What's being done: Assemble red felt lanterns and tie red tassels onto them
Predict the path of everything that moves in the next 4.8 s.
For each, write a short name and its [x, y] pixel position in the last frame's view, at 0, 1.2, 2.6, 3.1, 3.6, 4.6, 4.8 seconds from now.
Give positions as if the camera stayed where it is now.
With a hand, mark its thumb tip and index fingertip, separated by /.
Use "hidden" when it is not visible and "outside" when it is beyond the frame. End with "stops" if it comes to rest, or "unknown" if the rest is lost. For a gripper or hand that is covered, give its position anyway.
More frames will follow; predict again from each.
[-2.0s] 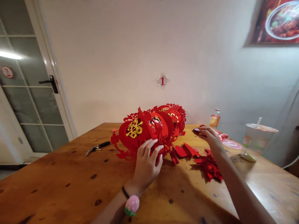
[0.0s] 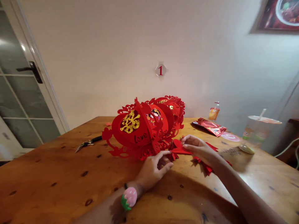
red tassel: [180, 150] [170, 166] [170, 166] stops
left hand: [172, 164]/[172, 153] [171, 168]/[169, 165] [172, 169]/[167, 167] [172, 171]/[170, 163] [172, 172]/[172, 163] [172, 172]/[172, 163] [169, 170]/[171, 164]
right hand: [184, 146]/[184, 143] [225, 135]/[225, 140] [224, 152]/[225, 154] stops

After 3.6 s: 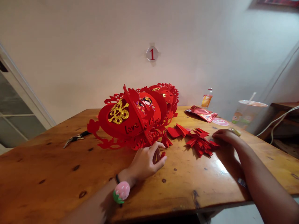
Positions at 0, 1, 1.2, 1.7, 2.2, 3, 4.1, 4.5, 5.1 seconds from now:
red tassel: [163, 155] [163, 155] [163, 156] [173, 166] [171, 165] [150, 149] [156, 146] [161, 145] [165, 156]
left hand: [166, 158]/[165, 150] [165, 158]/[165, 150] [163, 157]/[165, 151] [165, 158]/[165, 153] [169, 170]/[169, 165] [154, 146]/[156, 146] [155, 149]/[157, 151] [157, 154]/[160, 155] [139, 137]/[140, 134]
right hand: [214, 135]/[215, 138] [214, 135]/[217, 138] [214, 135]/[216, 138] [208, 123]/[209, 123] [182, 130]/[180, 130] [158, 144]/[161, 148] [166, 138]/[170, 143] [167, 137]/[171, 141] [163, 142]/[164, 143]

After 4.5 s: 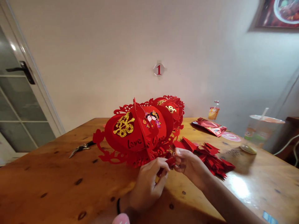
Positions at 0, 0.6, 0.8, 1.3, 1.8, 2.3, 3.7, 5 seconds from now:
red tassel: [169, 162] [174, 176] [154, 160] [155, 161] [157, 164] [154, 166] [155, 167] [151, 158]
left hand: [165, 173]/[168, 174] [146, 151]/[148, 149] [148, 152]/[152, 149] [148, 152]/[151, 148] [150, 154]/[152, 152] [149, 153]/[151, 152] [152, 153]/[151, 152] [149, 157]/[151, 153]
right hand: [176, 154]/[180, 159] [172, 159]/[173, 161] [159, 154]/[161, 155] [159, 151]/[160, 151] [159, 153]/[160, 153] [157, 156]/[159, 155] stops

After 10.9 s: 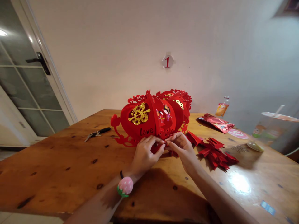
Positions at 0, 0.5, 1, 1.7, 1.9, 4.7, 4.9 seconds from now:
red felt lantern: [148, 120] [147, 120] [148, 120] [147, 120] [148, 120] hidden [136, 131]
right hand: [169, 141]/[174, 141] [167, 141]/[165, 144] [166, 142]/[167, 145] [167, 142]/[166, 143] [167, 142]/[166, 144] [187, 103]/[184, 103] [229, 109]/[228, 117]

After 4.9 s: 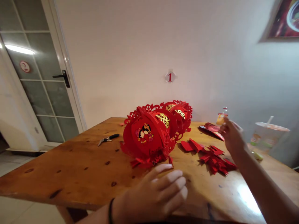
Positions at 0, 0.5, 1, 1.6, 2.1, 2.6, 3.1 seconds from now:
red felt lantern: [147, 135] [143, 130] [141, 129] [145, 129] [142, 128] stops
red tassel: hidden hidden hidden [208, 149] [205, 136] [179, 154] [175, 147]
left hand: [175, 194]/[185, 190] [160, 167]/[159, 160] [161, 155]/[159, 150] [172, 155]/[171, 153] [180, 154]/[181, 154] [178, 155]/[179, 155] [175, 148]/[176, 146]
right hand: [222, 118]/[223, 125] [211, 134]/[212, 135] [212, 140]/[216, 145] [207, 146]/[212, 146] [205, 136]/[204, 138] [189, 144]/[187, 144] [236, 153]/[235, 153]

